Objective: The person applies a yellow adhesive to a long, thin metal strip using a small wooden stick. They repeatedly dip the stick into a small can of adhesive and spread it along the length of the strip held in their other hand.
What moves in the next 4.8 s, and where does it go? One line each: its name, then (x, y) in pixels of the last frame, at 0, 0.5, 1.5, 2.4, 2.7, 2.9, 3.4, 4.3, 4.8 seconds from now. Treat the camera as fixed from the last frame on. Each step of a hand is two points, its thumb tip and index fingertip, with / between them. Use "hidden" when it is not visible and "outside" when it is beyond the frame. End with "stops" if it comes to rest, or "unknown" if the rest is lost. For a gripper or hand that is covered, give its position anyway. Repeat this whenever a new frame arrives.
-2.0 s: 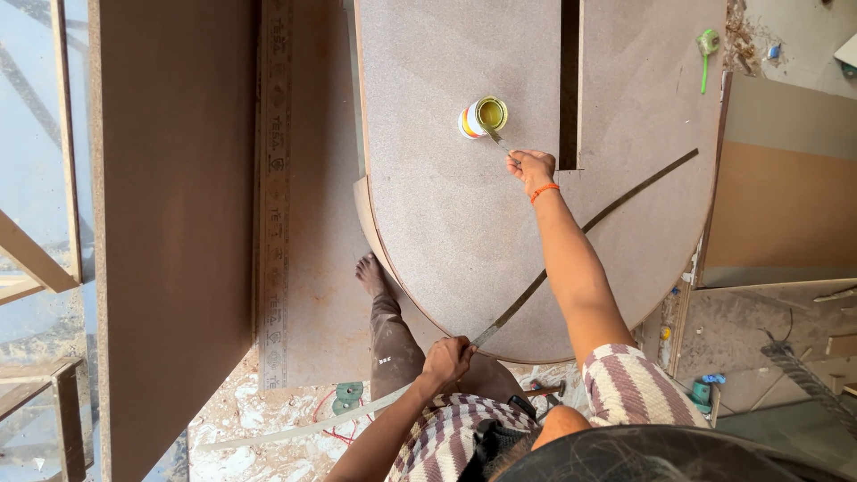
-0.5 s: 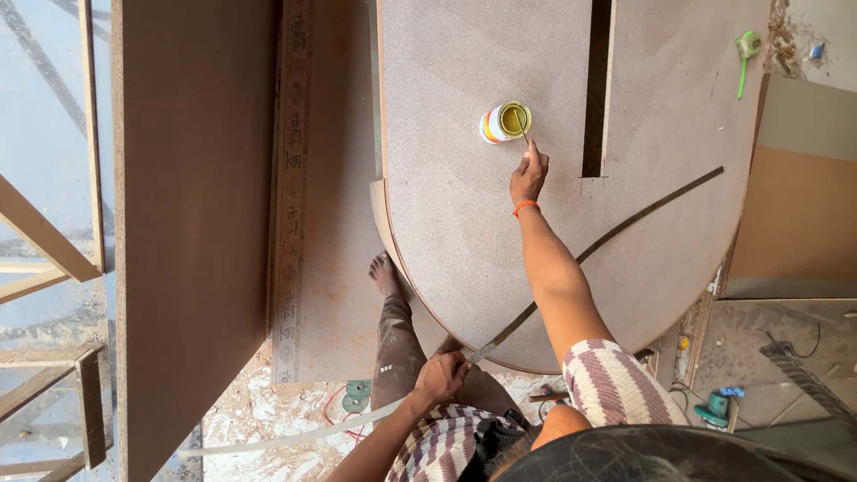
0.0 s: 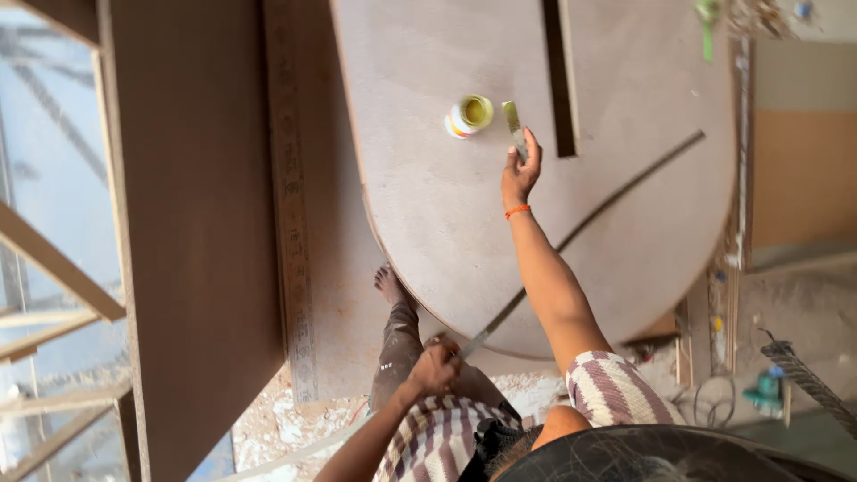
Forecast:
long thin gray strip: (479, 339) (528, 383) (546, 437) (519, 420) (512, 413) (518, 432) (502, 429) (505, 433) (494, 433)
small flat applicator stick: (516, 129) (607, 358) (567, 385) (534, 413) (522, 414) (525, 407) (509, 436) (529, 413) (506, 434)
left hand: (457, 350)/(455, 359) (508, 399)/(513, 395) (531, 461)/(539, 431) (509, 439)/(514, 417) (504, 433)/(508, 411) (498, 462)/(511, 422) (484, 458)/(492, 414) (475, 461)/(494, 431) (476, 457)/(492, 430)
right hand: (514, 148)/(526, 127) (596, 378)/(592, 369) (555, 413)/(570, 387) (520, 441)/(538, 417) (509, 447)/(525, 420) (514, 443)/(529, 416) (511, 470)/(520, 441) (527, 444)/(535, 418) (496, 467)/(513, 437)

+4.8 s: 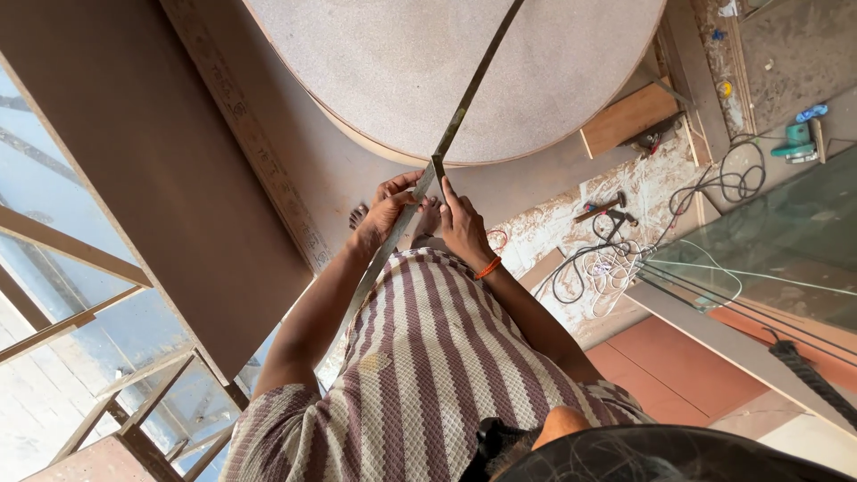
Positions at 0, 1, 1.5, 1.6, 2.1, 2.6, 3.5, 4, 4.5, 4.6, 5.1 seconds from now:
small flat applicator stick: (441, 173) (478, 108) (451, 131) (458, 122) (450, 174) (459, 124) (437, 176) (444, 139) (441, 149) (441, 162) (458, 139)
left hand: (418, 199)/(427, 175) (410, 219)/(422, 191) (410, 220)/(420, 192) (410, 221)/(419, 193) (410, 217)/(419, 190) (413, 215)/(423, 189) stops
right hand: (444, 206)/(449, 173) (496, 128)/(491, 117) (469, 150)/(463, 140) (470, 146)/(466, 133) (461, 188)/(462, 167) (478, 142)/(471, 131) (453, 205)/(452, 182) (468, 155)/(463, 147) (447, 179)/(447, 164) (448, 193)/(449, 174) (475, 160)/(471, 151)

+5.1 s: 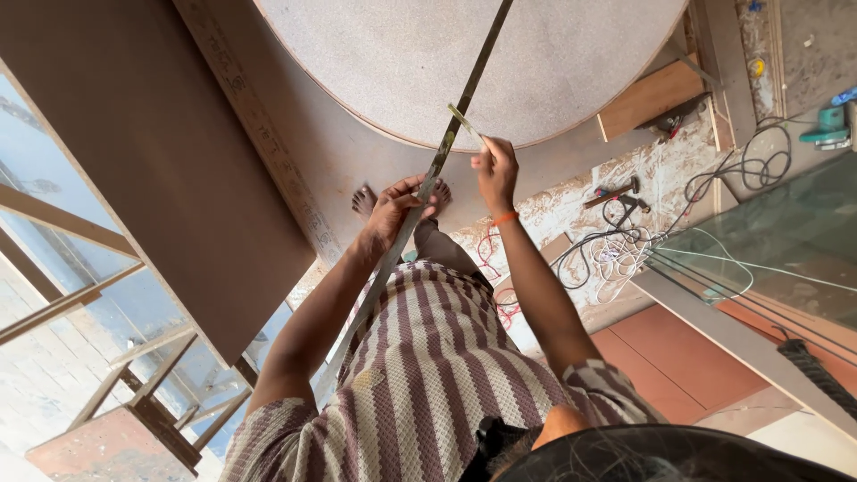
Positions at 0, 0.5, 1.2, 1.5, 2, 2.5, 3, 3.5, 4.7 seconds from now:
long thin gray strip: (441, 158) (439, 155) (441, 151) (434, 153) (432, 154) (446, 142) (446, 142) (443, 140) (434, 140)
small flat applicator stick: (467, 126) (453, 135) (461, 119) (443, 142) (439, 158) (459, 120) (448, 149) (443, 181) (435, 179)
left hand: (421, 202)/(429, 178) (422, 196)/(429, 173) (418, 194)/(426, 178) (420, 206)/(428, 174) (419, 201)/(427, 174) (416, 223)/(422, 179) (418, 217)/(412, 174) (421, 211)/(420, 175) (420, 209)/(422, 176)
right hand: (484, 149)/(481, 139) (459, 162)/(455, 151) (481, 141)/(478, 130) (464, 160)/(460, 152) (447, 189)/(449, 171) (482, 141)/(479, 130) (458, 173)/(453, 165) (457, 203)/(459, 183) (448, 206)/(448, 186)

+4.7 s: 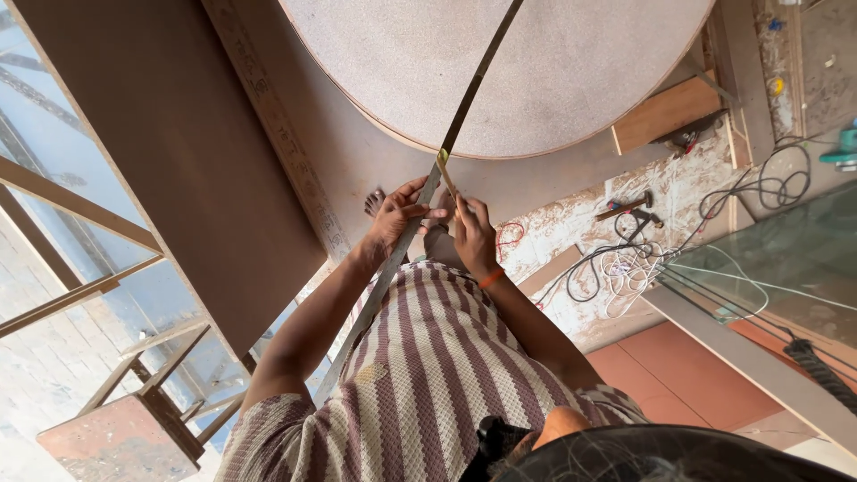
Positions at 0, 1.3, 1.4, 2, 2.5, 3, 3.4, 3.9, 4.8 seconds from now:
small flat applicator stick: (449, 182) (451, 194) (474, 172) (444, 166) (472, 189) (439, 174) (441, 168) (452, 145) (438, 205)
left hand: (433, 211)/(436, 179) (425, 211)/(428, 181) (424, 215)/(427, 188) (421, 227)/(427, 189) (422, 216)/(425, 190) (420, 224)/(426, 196) (420, 218)/(427, 195) (412, 238)/(420, 217) (419, 229)/(426, 205)
right hand: (460, 210)/(461, 190) (463, 206)/(463, 189) (474, 189)/(473, 176) (452, 192)/(448, 182) (467, 199)/(467, 185) (457, 191)/(454, 181) (451, 197)/(449, 185) (469, 167)/(467, 156) (456, 222)/(456, 205)

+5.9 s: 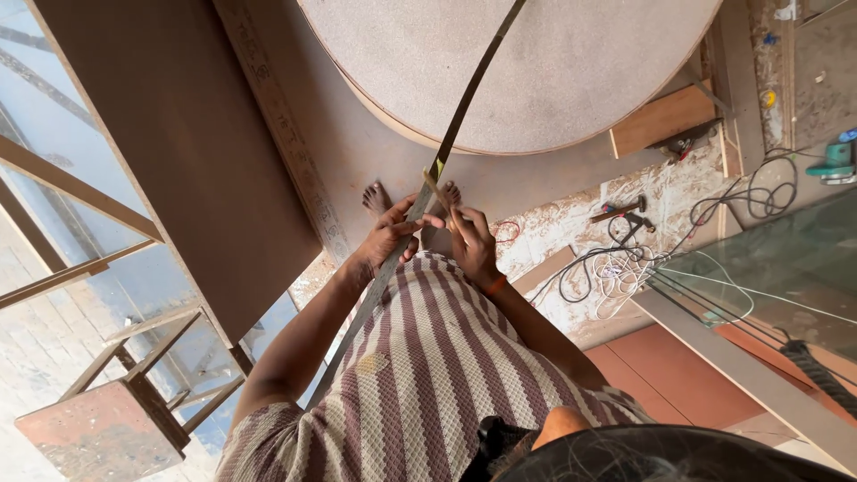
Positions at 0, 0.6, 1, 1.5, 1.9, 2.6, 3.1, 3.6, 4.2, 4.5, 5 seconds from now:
long thin gray strip: (453, 131) (444, 137) (459, 139) (461, 137) (441, 120) (479, 124) (482, 140) (482, 144) (480, 139) (479, 137) (472, 130)
small flat applicator stick: (439, 195) (428, 176) (441, 171) (459, 170) (441, 156) (458, 177) (474, 188) (475, 188) (468, 187) (468, 184) (476, 176)
left hand: (420, 223)/(428, 196) (411, 234)/(421, 210) (420, 232)/(429, 211) (415, 244)/(420, 221) (392, 246)/(395, 219) (410, 187)/(419, 200) (432, 153)/(462, 182) (435, 176)/(454, 177) (438, 224)/(448, 192) (420, 257)/(427, 227) (413, 260)/(411, 235)
right hand: (457, 217)/(458, 199) (450, 192)/(447, 187) (455, 199)/(451, 191) (471, 199)/(471, 188) (444, 185)/(441, 178) (454, 203)/(445, 201) (465, 217)/(456, 218) (467, 215)/(456, 217) (462, 211)/(452, 212) (460, 209)/(451, 211) (471, 202)/(462, 205)

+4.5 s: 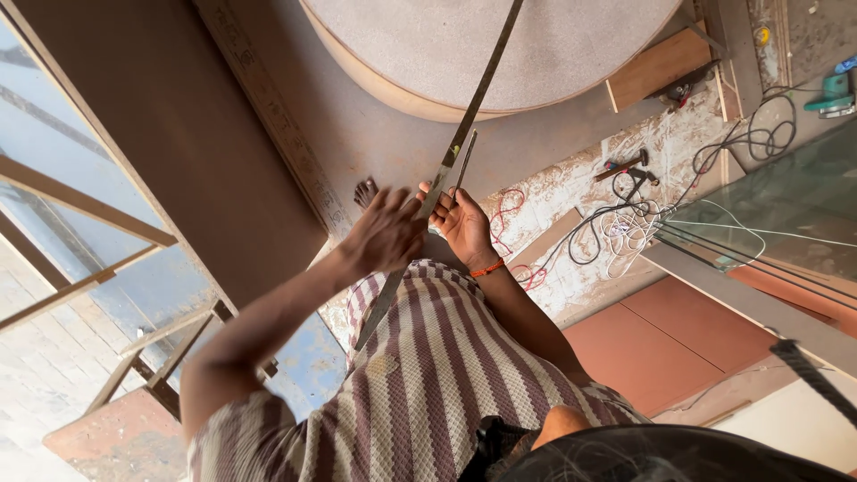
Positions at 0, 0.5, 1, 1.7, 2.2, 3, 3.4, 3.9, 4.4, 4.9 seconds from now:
long thin gray strip: (473, 107) (464, 100) (454, 103) (448, 108) (439, 111) (444, 109) (445, 110) (443, 112) (438, 123) (438, 125)
small flat applicator stick: (466, 159) (473, 150) (454, 137) (441, 134) (429, 141) (437, 139) (433, 152) (455, 174) (426, 184) (428, 210)
left hand: (424, 244)/(428, 210) (417, 247)/(412, 221) (408, 230)/(414, 213) (410, 230)/(413, 206) (406, 227)/(407, 204) (408, 225)/(412, 202) stops
right hand: (461, 187)/(451, 191) (470, 178)/(462, 182) (470, 159)/(459, 146) (463, 146)/(453, 135) (442, 174)/(437, 157) (455, 154)/(446, 144) (449, 177)/(437, 164) (464, 191)/(454, 174) (451, 199)/(438, 185) (453, 229)/(445, 207)

